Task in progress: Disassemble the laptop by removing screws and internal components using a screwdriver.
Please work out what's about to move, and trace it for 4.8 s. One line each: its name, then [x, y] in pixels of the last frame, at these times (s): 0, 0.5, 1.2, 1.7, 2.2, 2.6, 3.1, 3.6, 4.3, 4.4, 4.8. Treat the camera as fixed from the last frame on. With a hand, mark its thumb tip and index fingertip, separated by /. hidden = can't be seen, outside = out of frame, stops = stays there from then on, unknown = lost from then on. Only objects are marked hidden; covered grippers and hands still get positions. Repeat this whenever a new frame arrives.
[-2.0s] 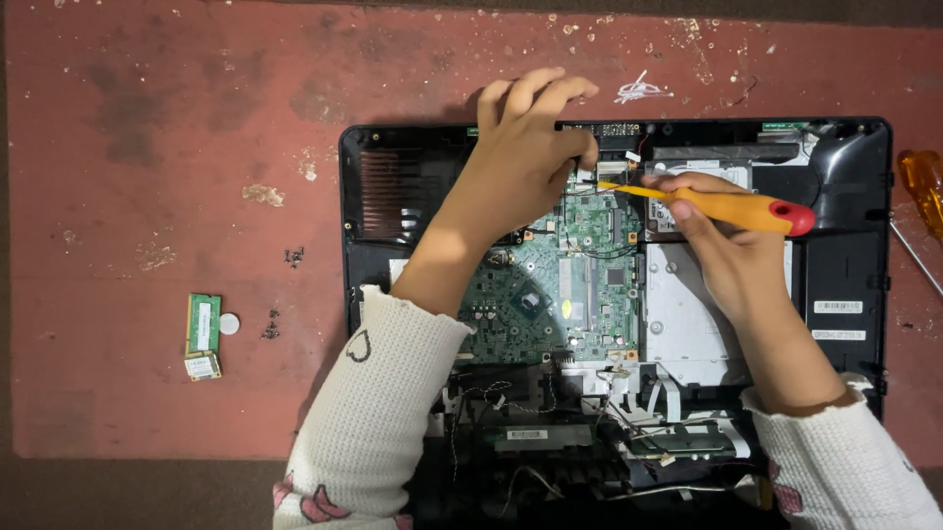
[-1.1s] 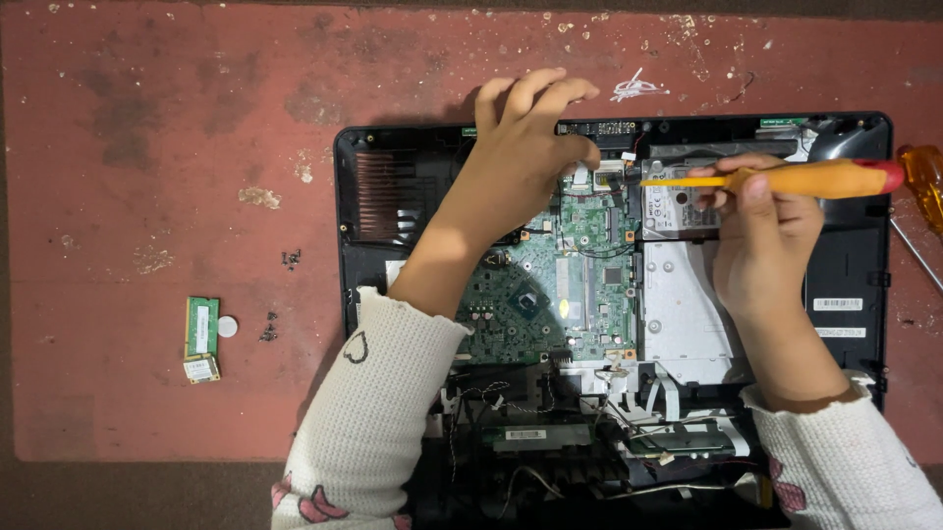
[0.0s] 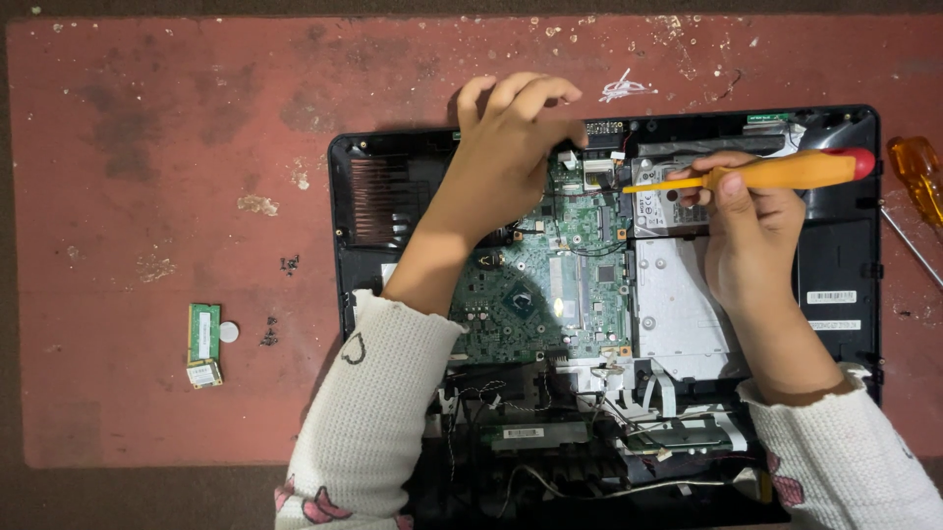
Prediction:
yellow screwdriver with red cap: [751, 175] [747, 176] [740, 179] [738, 186] [736, 185] stops
left hand: [522, 153]/[579, 150] [512, 176]/[523, 195] [527, 157]/[532, 168] [529, 184]/[527, 190] [524, 202]/[519, 210] [521, 191]/[509, 194] [523, 196]/[515, 203] [513, 196]/[498, 196] [544, 225]/[528, 216] [534, 228]/[520, 216] [514, 210]/[512, 227]
right hand: [728, 177]/[705, 175] [721, 180]/[700, 196] [718, 186]/[697, 200] [712, 189]/[698, 188] [708, 190]/[698, 178] [709, 191]/[700, 183] [709, 193]/[699, 180] [711, 186]/[697, 176] [712, 187]/[699, 187] [707, 188]/[695, 185] [703, 188]/[692, 178]

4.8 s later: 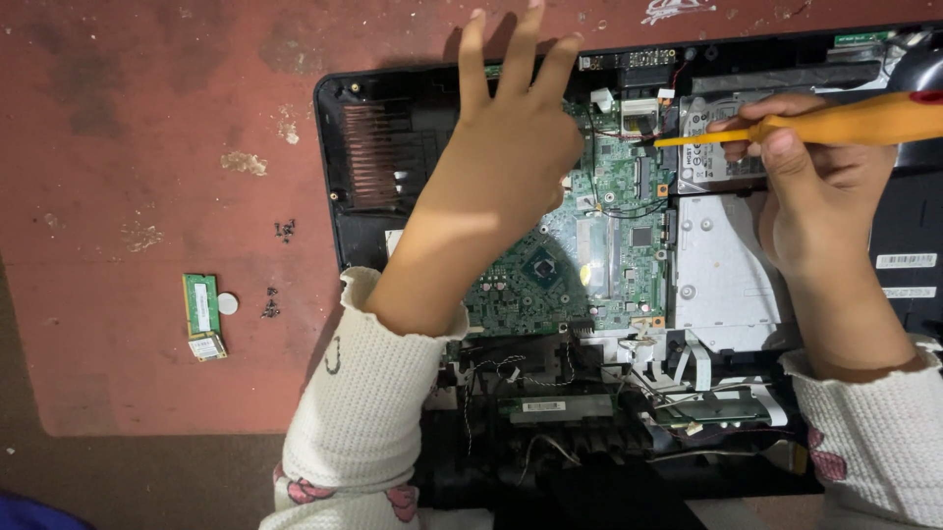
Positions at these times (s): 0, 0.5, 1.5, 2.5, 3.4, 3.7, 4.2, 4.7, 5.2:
yellow screwdriver with red cap: [807, 130] [803, 128] [780, 165] [771, 166] [799, 138] [794, 142] [792, 150] stops
left hand: [537, 164]/[535, 185] [572, 181]/[557, 191] [552, 184]/[549, 191] [547, 187]/[554, 177] [539, 160]/[562, 169] [544, 160]/[563, 169] [542, 161]/[563, 171] [536, 162]/[562, 169] [554, 187]/[561, 166]
right hand: [773, 134]/[757, 121] [771, 135]/[752, 121] [738, 185]/[723, 150] [727, 183]/[711, 161] [766, 148]/[736, 149] [757, 155]/[731, 144] [752, 166]/[729, 145] [749, 164]/[728, 148] [747, 169]/[735, 153]

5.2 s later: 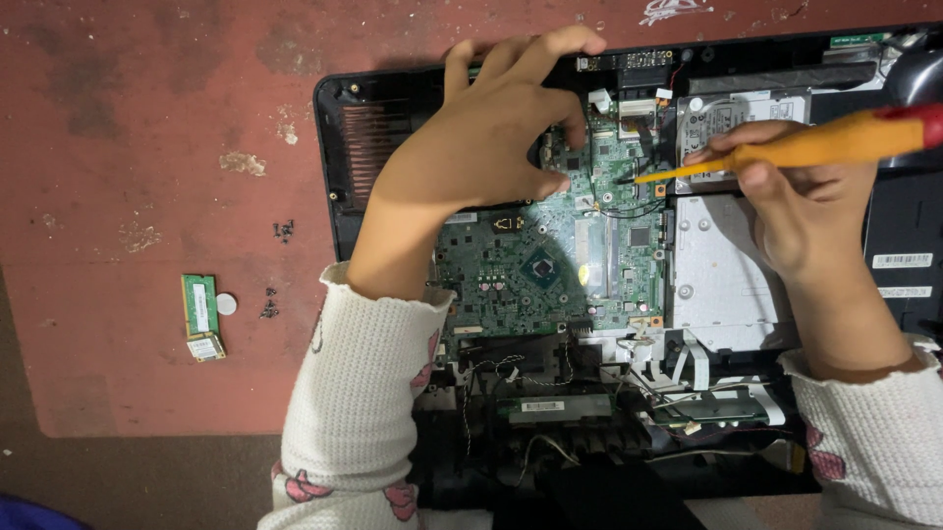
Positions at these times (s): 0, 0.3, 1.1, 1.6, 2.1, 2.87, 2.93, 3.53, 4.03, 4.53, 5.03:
yellow screwdriver with red cap: [788, 152] [716, 220] [668, 237] [651, 270] [623, 282] [624, 276] [624, 276] [621, 280] [847, 140] [867, 143] outside
left hand: [554, 185]/[560, 164] [523, 134]/[565, 159] [543, 145]/[563, 163] [560, 165]/[565, 172] [563, 167]/[564, 171] [563, 166]/[566, 170] [563, 165]/[566, 169] [563, 167]/[566, 170] [529, 151]/[574, 157] [507, 60]/[548, 55] [524, 48]/[516, 75]
right hand: [745, 167]/[734, 152] [677, 242]/[666, 204] [661, 251]/[622, 219] [622, 289]/[614, 254] [596, 301]/[577, 260] [603, 290]/[576, 261] [603, 288]/[575, 262] [604, 283]/[578, 263] [827, 135]/[786, 153] [824, 135]/[787, 136] outside

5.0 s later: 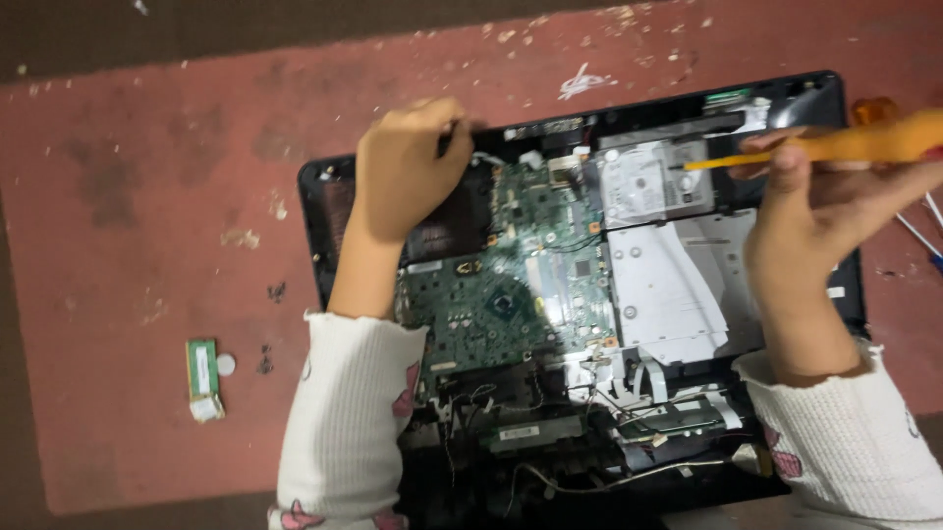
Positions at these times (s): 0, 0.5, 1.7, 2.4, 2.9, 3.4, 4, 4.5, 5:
yellow screwdriver with red cap: [825, 147] outside [831, 130] [838, 132] [833, 129] [826, 124] [881, 115] [819, 112] [836, 99]
left hand: [458, 123]/[455, 144] [469, 138]/[461, 142] [456, 145]/[465, 146] stops
right hand: [808, 142]/[898, 116] outside [825, 140]/[880, 88] [909, 121]/[894, 140] [927, 132]/[878, 114] [902, 99]/[857, 103] outside/[904, 84] [827, 124]/[786, 111] [818, 137]/[797, 129]

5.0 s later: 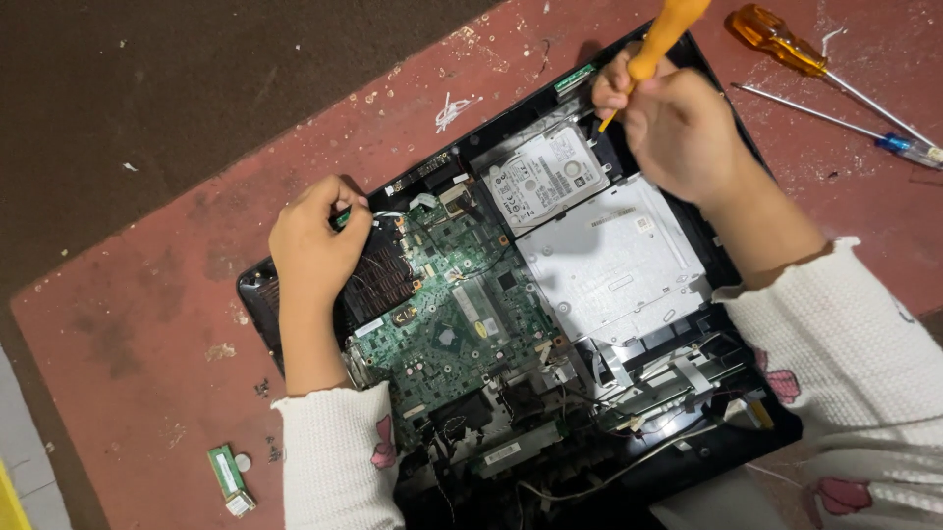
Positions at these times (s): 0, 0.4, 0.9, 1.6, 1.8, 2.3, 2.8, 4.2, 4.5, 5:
yellow screwdriver with red cap: [650, 52] [579, 119] [640, 58] [632, 71] [634, 70] [635, 77] [634, 69] [461, 68] [461, 68] [432, 67]
right hand: [649, 93]/[632, 91] [566, 143]/[562, 123] [595, 132]/[601, 115] [594, 124]/[600, 110] [605, 113]/[600, 115] [597, 119]/[605, 108] [594, 116]/[607, 97] [586, 125]/[558, 122] [575, 130]/[559, 117] [492, 108]/[485, 92]

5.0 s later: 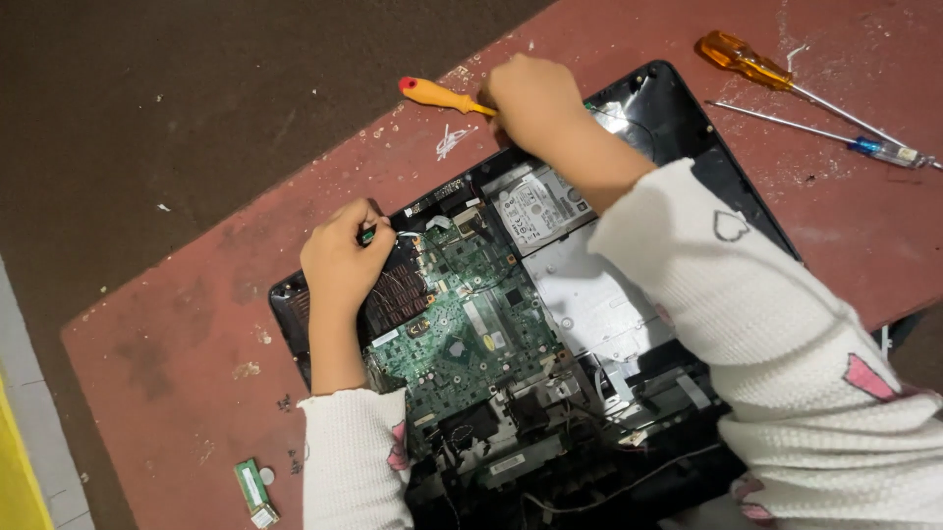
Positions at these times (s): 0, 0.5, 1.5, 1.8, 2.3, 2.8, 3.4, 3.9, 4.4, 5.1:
yellow screwdriver with red cap: [455, 100] [675, 110] [649, 120] [659, 67] [628, 81] [605, 91] [617, 88] [616, 93] [643, 92] [642, 104]
right hand: [509, 136]/[503, 122] [623, 137]/[629, 131] [620, 155]/[603, 154] [618, 106]/[639, 90] [608, 130]/[617, 119] [599, 136]/[601, 117] [602, 128]/[614, 121] [600, 131]/[612, 116] [620, 130]/[612, 110] [606, 140]/[614, 128]

